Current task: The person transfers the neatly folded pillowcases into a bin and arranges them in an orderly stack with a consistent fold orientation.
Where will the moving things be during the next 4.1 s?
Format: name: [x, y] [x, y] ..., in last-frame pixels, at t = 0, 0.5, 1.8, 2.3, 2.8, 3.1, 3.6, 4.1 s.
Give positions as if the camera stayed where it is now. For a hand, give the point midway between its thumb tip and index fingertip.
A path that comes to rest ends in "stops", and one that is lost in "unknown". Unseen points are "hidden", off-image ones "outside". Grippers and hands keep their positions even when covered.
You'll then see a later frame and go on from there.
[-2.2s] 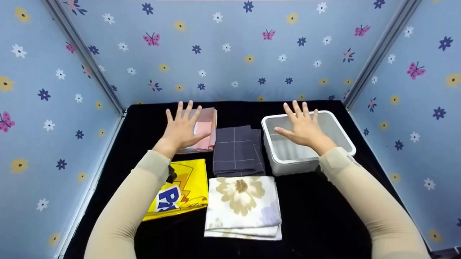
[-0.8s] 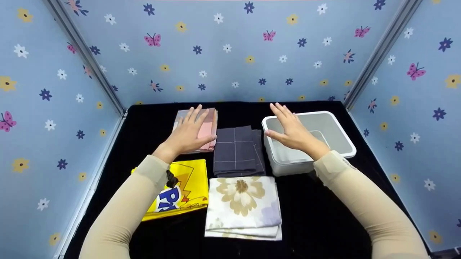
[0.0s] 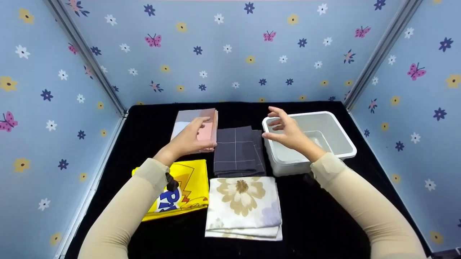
left hand: [208, 127] [212, 136] [215, 160] [215, 168] [215, 175] [215, 178] [214, 181] [216, 183]
right hand: [260, 118] [253, 127] [239, 155] [240, 169] [247, 177] [250, 179] [254, 181] [255, 186]

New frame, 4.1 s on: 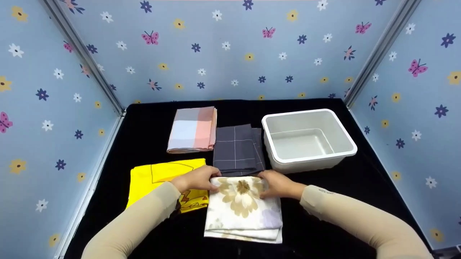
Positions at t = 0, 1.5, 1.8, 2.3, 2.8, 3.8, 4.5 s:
white floral pillowcase: [243, 208] [240, 199] [239, 192] [237, 177] [235, 165] [235, 155] [232, 142]
left hand: [215, 182] [209, 176] [208, 170] [207, 156] [204, 143] [208, 137] [210, 114]
right hand: [255, 185] [257, 181] [256, 176] [254, 167] [251, 156] [253, 148] [255, 142]

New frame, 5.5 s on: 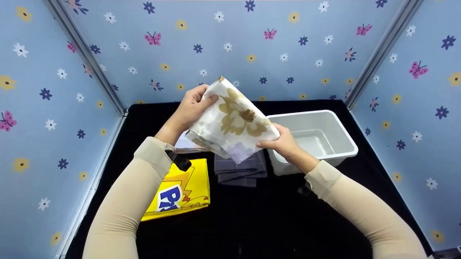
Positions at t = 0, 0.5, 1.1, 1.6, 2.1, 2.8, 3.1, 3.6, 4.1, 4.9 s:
white floral pillowcase: [231, 121] [234, 119] [245, 118] [257, 118] [262, 126] [276, 122] [283, 120] [294, 118] [301, 120] [306, 128]
left hand: [214, 94] [213, 91] [214, 95] [222, 99] [230, 106] [240, 109] [245, 108] [256, 109] [262, 113] [268, 121]
right hand: [253, 134] [260, 129] [276, 115] [283, 102] [284, 109] [297, 110] [303, 105] [314, 100] [322, 102] [326, 112]

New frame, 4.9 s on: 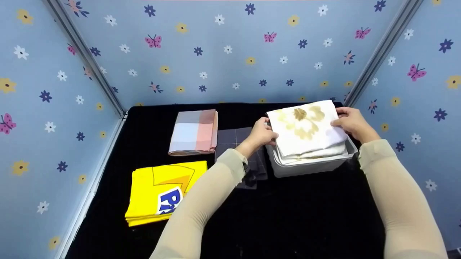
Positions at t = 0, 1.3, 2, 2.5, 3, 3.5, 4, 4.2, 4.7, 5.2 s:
white floral pillowcase: [307, 130] [306, 140] [302, 148] stops
left hand: [269, 124] [274, 132] [268, 130] [259, 130] [252, 132] [242, 135] [230, 137] [226, 138] [214, 142] [200, 146]
right hand: [326, 114] [322, 124] [311, 119] [298, 119] [285, 122] [273, 124] [261, 128] [257, 130] [248, 133] [237, 138]

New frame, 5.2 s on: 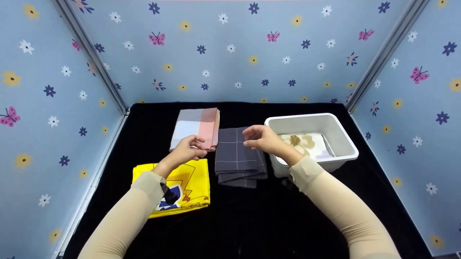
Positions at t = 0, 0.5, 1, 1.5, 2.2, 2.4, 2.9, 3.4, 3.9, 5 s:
left hand: [201, 144] [188, 148] [178, 150] [170, 154] [157, 156] [156, 156] [153, 157] [148, 158] [146, 161] [149, 163]
right hand: [238, 136] [227, 140] [217, 145] [209, 152] [203, 163] [203, 165] [202, 169] [199, 176] [199, 179] [199, 180]

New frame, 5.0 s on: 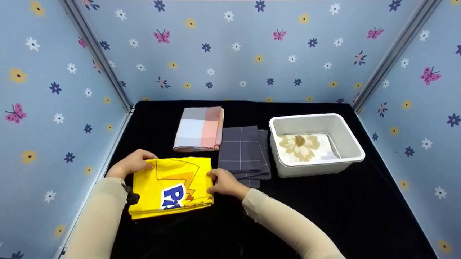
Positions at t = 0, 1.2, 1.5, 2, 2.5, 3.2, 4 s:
yellow cartoon pillowcase: [173, 187] [173, 185] [173, 186] [173, 186] [175, 182] [186, 171] [213, 159]
left hand: [152, 161] [154, 162] [153, 162] [150, 161] [149, 158] [156, 149] [176, 146]
right hand: [202, 179] [205, 163] [205, 169] [205, 170] [203, 163] [212, 149] [227, 134]

